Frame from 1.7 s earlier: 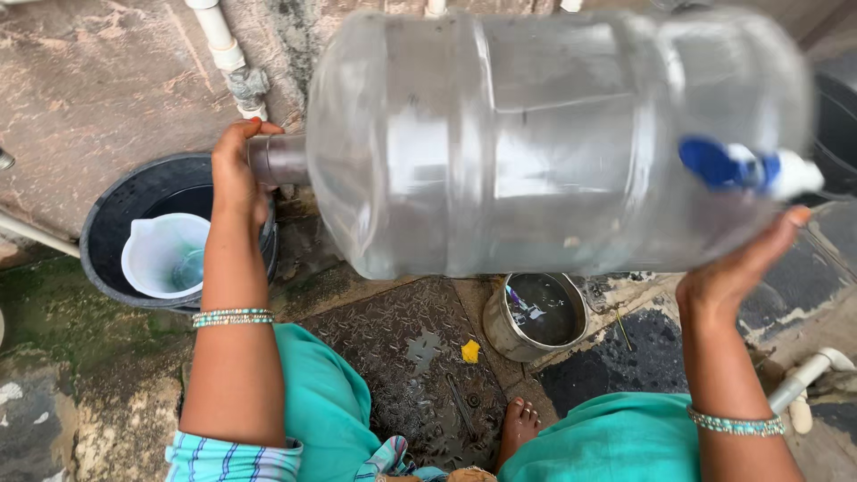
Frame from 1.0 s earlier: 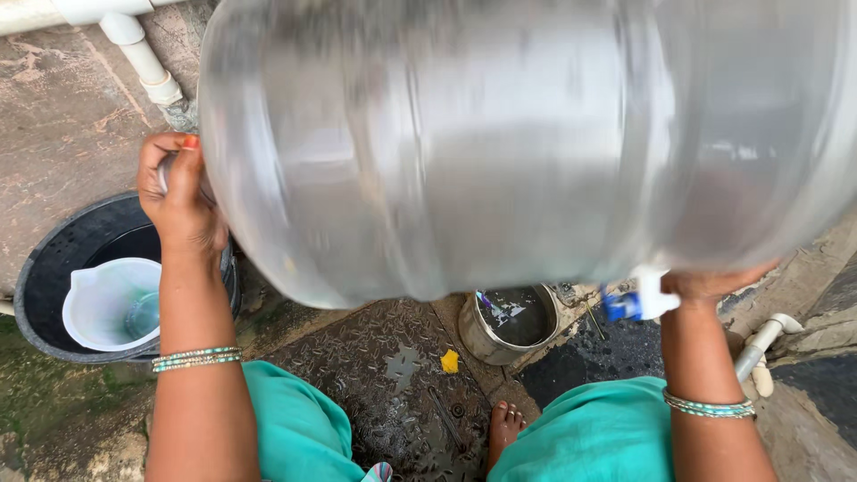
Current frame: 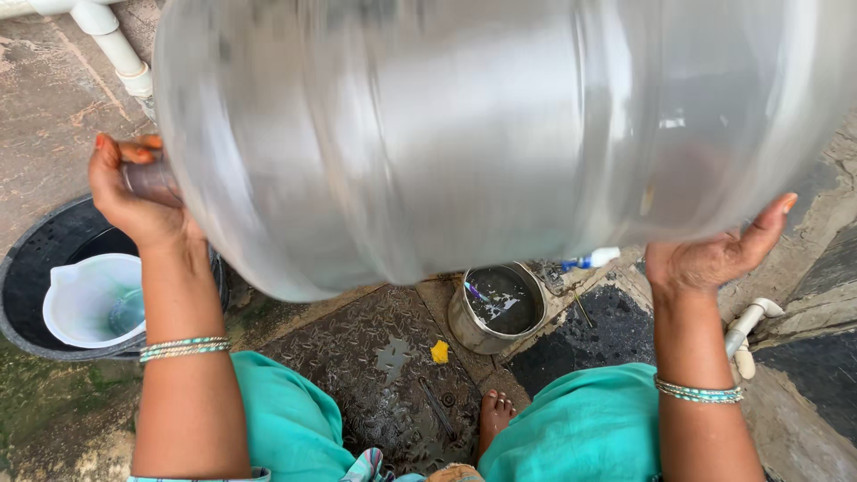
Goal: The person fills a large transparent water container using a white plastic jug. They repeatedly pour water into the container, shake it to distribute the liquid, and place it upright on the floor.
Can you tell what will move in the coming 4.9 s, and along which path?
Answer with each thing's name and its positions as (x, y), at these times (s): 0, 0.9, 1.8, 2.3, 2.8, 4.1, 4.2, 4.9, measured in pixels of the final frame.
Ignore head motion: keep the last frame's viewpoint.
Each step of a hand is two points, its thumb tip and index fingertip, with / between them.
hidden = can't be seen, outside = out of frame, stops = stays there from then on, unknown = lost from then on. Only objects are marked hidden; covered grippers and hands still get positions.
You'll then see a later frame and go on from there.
large transparent water container with blue tap: (489, 127) (333, 232) (364, 288) (335, 184) (491, 94) (414, 251) (414, 262) (422, 160)
left hand: (86, 142)/(125, 156) (152, 123)/(115, 94) (397, 229)/(386, 140) (166, 145)/(149, 141) (297, 175)/(211, 41) (307, 164)/(250, 168) (303, 180)/(253, 190) (235, 141)/(221, 130)
right hand: (786, 207)/(714, 143) (508, 252)/(508, 260) (415, 270)/(420, 203) (403, 98)/(451, 69) (643, 153)/(633, 155) (583, 239)/(574, 266) (582, 240)/(575, 264) (638, 184)/(614, 206)

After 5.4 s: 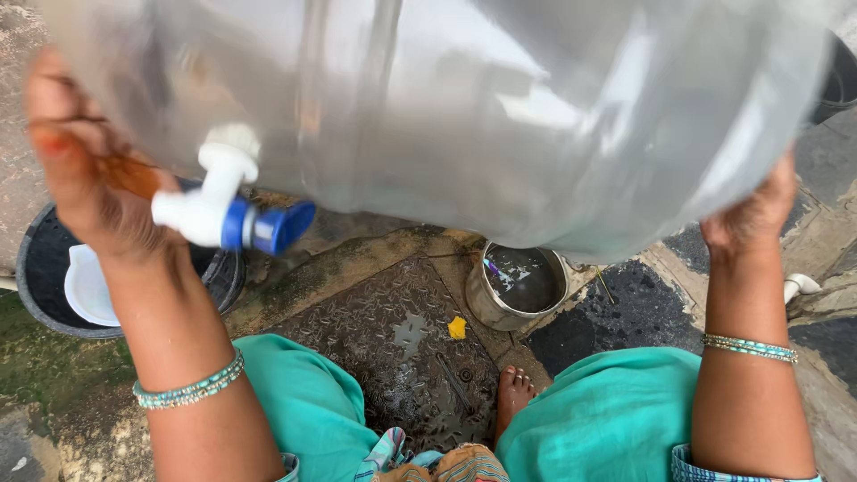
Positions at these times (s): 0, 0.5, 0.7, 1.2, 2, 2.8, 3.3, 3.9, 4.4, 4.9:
large transparent water container with blue tap: (435, 107) (437, 119) (429, 234) (440, 116) (445, 100) (393, 182) (372, 188) (412, 164) (438, 98) (450, 105)
left hand: (99, 136)/(116, 69) (250, 126)/(225, 114) (299, 154)/(257, 186) (170, 185)/(82, 65) (132, 146)/(102, 56) (237, 127)/(231, 124) (218, 130)/(211, 130) (256, 144)/(225, 128) (238, 120)/(188, 87) (212, 132)/(187, 100)
right hand: (765, 127)/(724, 126) (676, 149)/(648, 165) (610, 199)/(603, 224) (762, 125)/(737, 105) (792, 126)/(763, 119) (610, 186)/(587, 211) (590, 197)/(581, 210) (656, 156)/(635, 171) (734, 130)/(706, 125) (762, 125)/(733, 131)

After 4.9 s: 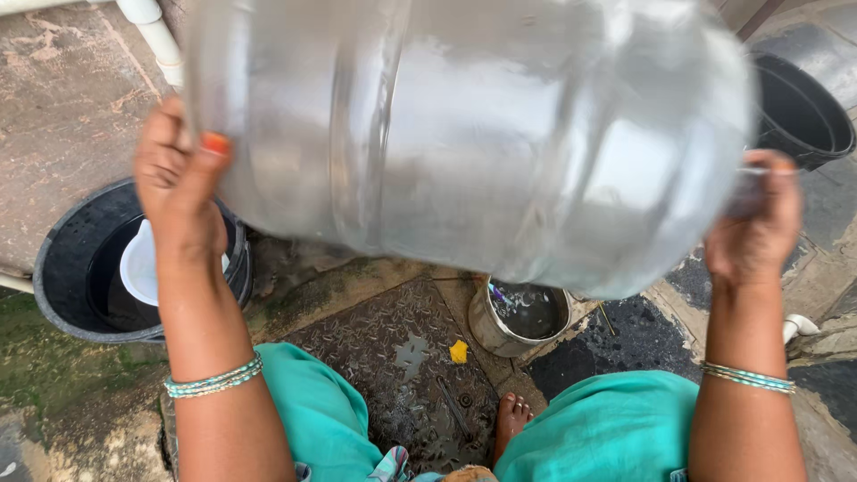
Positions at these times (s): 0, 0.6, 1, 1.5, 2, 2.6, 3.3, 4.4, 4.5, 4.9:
large transparent water container with blue tap: (462, 134) (427, 254) (445, 149) (430, 248) (456, 163) (428, 201) (424, 182) (517, 84) (548, 88) (672, 39)
left hand: (236, 148)/(214, 117) (296, 174)/(258, 207) (170, 185)/(167, 102) (294, 174)/(251, 181) (181, 202)/(160, 136) (282, 173)/(248, 162) (289, 144)/(248, 149) unknown
right hand: (762, 167)/(734, 171) (626, 207)/(610, 236) (746, 172)/(703, 167) (608, 232)/(595, 256) (724, 189)/(676, 181) (645, 203)/(620, 218) (623, 214)/(605, 227) (501, 181)/(478, 166) (497, 192)/(474, 178) (510, 159)/(489, 143)

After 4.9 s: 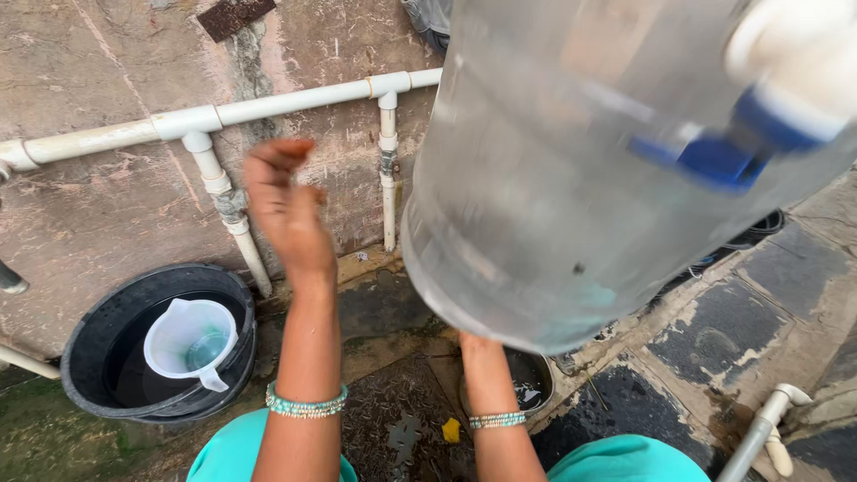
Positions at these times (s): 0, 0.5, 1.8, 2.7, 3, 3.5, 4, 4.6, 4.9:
large transparent water container with blue tap: (603, 154) (606, 203) (596, 224) (592, 165) (613, 202) (613, 230) (587, 223) (600, 233) (595, 230)
left hand: (313, 189)/(299, 144) (552, 346)/(526, 287) (540, 335)/(535, 317) (534, 319)/(510, 290) (549, 327)/(526, 300) (556, 339)/(536, 314) (550, 330)/(535, 306) stops
right hand: (489, 245)/(472, 233) (539, 314)/(522, 301) (488, 385)/(512, 376) (522, 281)/(501, 268) (534, 297)/(514, 284) (546, 323)/(528, 314) (546, 343)/(535, 331) (550, 337)/(532, 334) (575, 361)/(522, 351)

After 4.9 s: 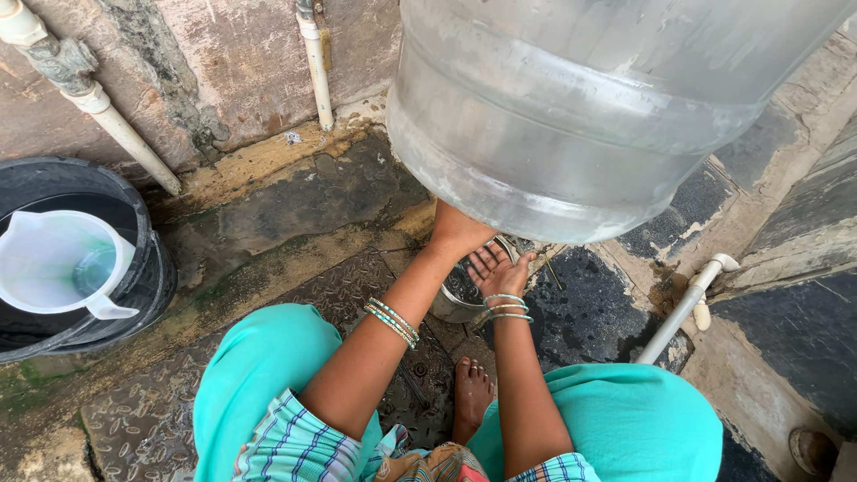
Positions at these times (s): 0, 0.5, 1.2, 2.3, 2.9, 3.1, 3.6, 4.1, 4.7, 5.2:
large transparent water container with blue tap: (583, 94) (581, 89) (597, 93) outside (558, 49) (594, 79) (587, 114) (606, 106) outside outside
left hand: (512, 214)/(497, 191) (490, 214)/(477, 193) (497, 213)/(478, 180) (512, 163)/(477, 129) (502, 208)/(474, 178) (519, 218)/(493, 187) (523, 219)/(498, 182) (520, 223)/(495, 177) (557, 210)/(534, 172) (510, 199)/(489, 160)
right hand: (538, 247)/(482, 238) (445, 251)/(471, 227) (450, 263)/(465, 240) (489, 169)/(462, 150) (496, 177)/(475, 161) (521, 195)/(500, 180) (527, 223)/(511, 214) (459, 238)/(466, 243) (535, 198)/(516, 181) (501, 168)/(480, 151)

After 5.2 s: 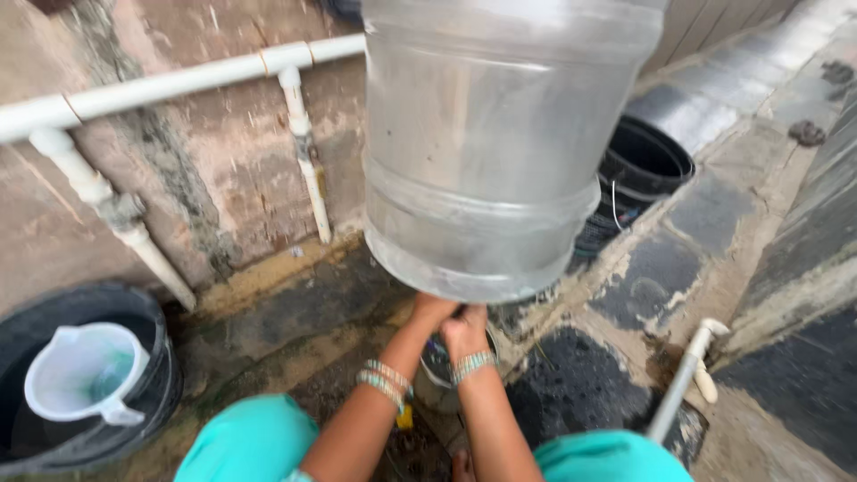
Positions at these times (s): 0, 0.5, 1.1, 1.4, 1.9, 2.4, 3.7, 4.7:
large transparent water container with blue tap: (493, 134) (488, 185) (354, 236) (351, 296) (313, 324) stops
left hand: (479, 285)/(459, 255) (489, 306)/(467, 281) (592, 244)/(596, 232) (375, 210)/(417, 201) (305, 266)/(364, 254) (323, 263)/(400, 261) (284, 213)/(323, 203) (299, 222)/(330, 217)
right hand: (469, 260)/(450, 248) (494, 293)/(477, 282) (494, 313)/(480, 305) (497, 331)/(483, 319) (436, 336)/(451, 322) (432, 265)/(446, 258) (327, 231)/(314, 221) (336, 241)/(334, 234)

